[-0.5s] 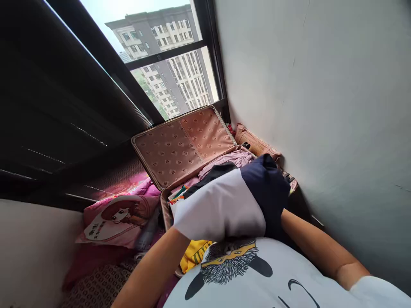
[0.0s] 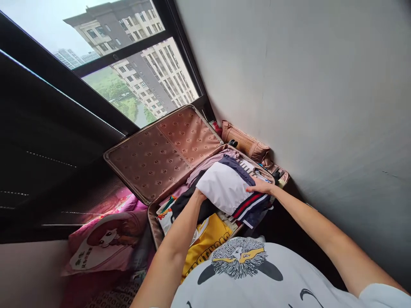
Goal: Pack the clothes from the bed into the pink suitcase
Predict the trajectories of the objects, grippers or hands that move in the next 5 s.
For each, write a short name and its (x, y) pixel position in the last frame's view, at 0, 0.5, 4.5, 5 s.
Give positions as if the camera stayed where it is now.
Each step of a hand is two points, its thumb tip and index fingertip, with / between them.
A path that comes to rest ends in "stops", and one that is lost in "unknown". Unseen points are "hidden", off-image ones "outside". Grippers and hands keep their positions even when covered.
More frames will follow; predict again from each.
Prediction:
navy and white jacket with red stripes: (232, 188) (233, 178) stops
beige garment with black pattern: (116, 295) (116, 295) outside outside
right hand: (246, 189)/(241, 174) (249, 180)/(250, 163) outside unknown

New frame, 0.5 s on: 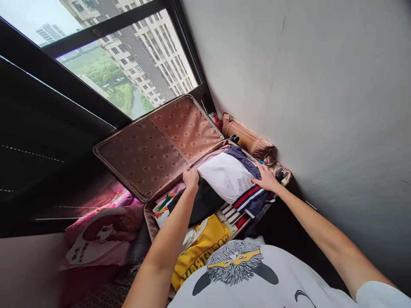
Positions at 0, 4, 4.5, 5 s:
beige garment with black pattern: (109, 293) outside outside (181, 230)
right hand: (252, 180)/(253, 161) outside unknown

